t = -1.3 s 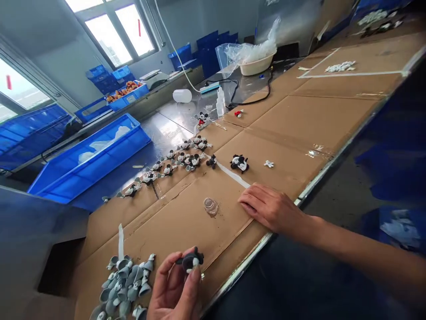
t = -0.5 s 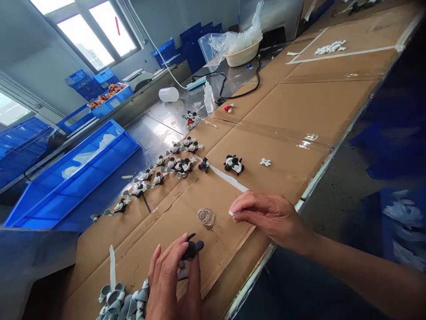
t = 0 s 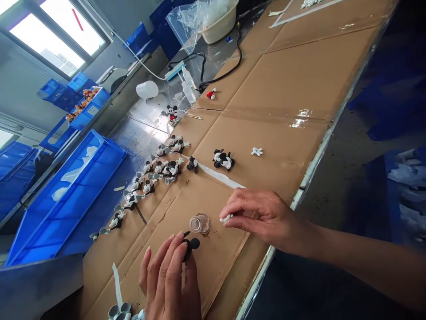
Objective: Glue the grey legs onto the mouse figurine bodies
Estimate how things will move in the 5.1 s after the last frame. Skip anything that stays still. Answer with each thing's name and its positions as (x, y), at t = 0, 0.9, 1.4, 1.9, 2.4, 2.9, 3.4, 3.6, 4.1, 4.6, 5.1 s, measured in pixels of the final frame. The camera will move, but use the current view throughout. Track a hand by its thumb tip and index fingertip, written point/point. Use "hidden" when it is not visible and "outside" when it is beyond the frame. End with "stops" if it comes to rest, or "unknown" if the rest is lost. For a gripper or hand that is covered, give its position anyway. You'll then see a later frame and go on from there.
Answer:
mouse figurine with grey legs: (188, 246) (190, 243) (191, 241) (191, 242) (183, 249) (207, 305) (236, 304) (242, 303) (247, 301) (249, 300) (250, 298)
small white plastic part: (226, 218) (227, 218) (227, 217) (227, 218) (227, 217) (235, 258) (237, 281) (238, 283) (238, 285) (239, 284) (240, 288)
left hand: (183, 247)/(186, 243) (185, 244)/(191, 237) (185, 243)/(192, 236) (185, 244)/(193, 237) (180, 248)/(181, 242) (202, 293)/(198, 300) (223, 291)/(227, 302) (225, 292)/(230, 306) (233, 294)/(237, 308) (235, 293)/(236, 305) (237, 293)/(238, 302)
right hand: (223, 222)/(220, 222) (223, 223)/(224, 223) (223, 221)/(225, 223) (223, 220)/(225, 222) (224, 220)/(225, 221) (240, 257)/(233, 259) (246, 276)/(234, 285) (246, 278)/(236, 286) (248, 281)/(236, 287) (245, 281)/(236, 284) (246, 284)/(239, 289)

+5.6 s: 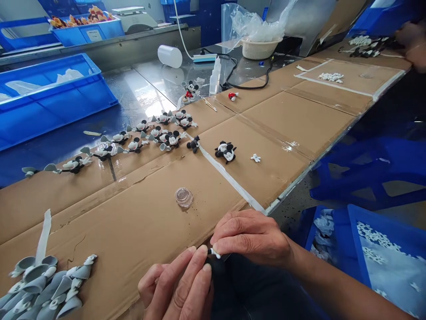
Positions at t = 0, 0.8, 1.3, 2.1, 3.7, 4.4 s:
mouse figurine with grey legs: (214, 265) (214, 266) (214, 266) (214, 264) (71, 171) (80, 172)
left hand: (198, 260)/(207, 269) (199, 260)/(205, 268) (199, 260)/(205, 268) (197, 259)/(205, 267) (74, 168)/(76, 169) (80, 164)/(80, 164)
right hand: (226, 248)/(213, 252) (226, 249)/(214, 255) (225, 248)/(213, 253) (226, 250)/(214, 255) (240, 211)/(228, 201) (239, 213)/(229, 204)

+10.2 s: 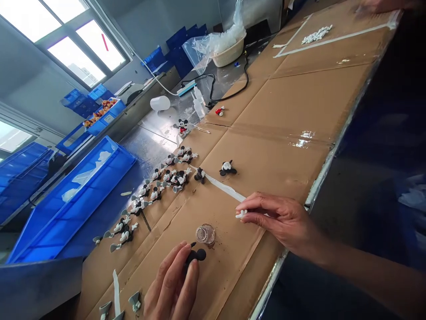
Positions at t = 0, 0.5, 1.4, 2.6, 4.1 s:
small white plastic part: (241, 214) (240, 215) (240, 214) (244, 221) (246, 247)
mouse figurine with grey legs: (194, 257) (197, 252) (198, 249) (187, 277) (195, 253)
left hand: (182, 271)/(199, 262) (188, 269)/(203, 257) (189, 265)/(201, 255) (191, 275)/(179, 273) (189, 271)/(202, 259)
right hand: (239, 215)/(236, 215) (238, 213)/(234, 216) (239, 213)/(235, 217) (242, 222)/(241, 221) (247, 250)/(248, 252)

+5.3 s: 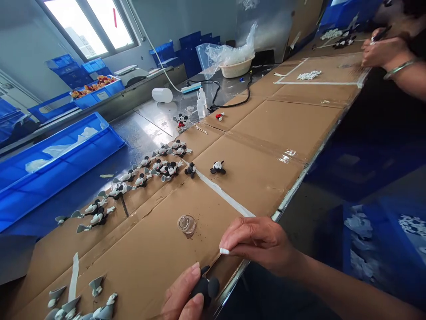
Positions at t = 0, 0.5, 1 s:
small white plastic part: (224, 252) (230, 272) (230, 271)
right hand: (227, 251)/(223, 252) (234, 264)/(228, 276) (234, 264)/(227, 272)

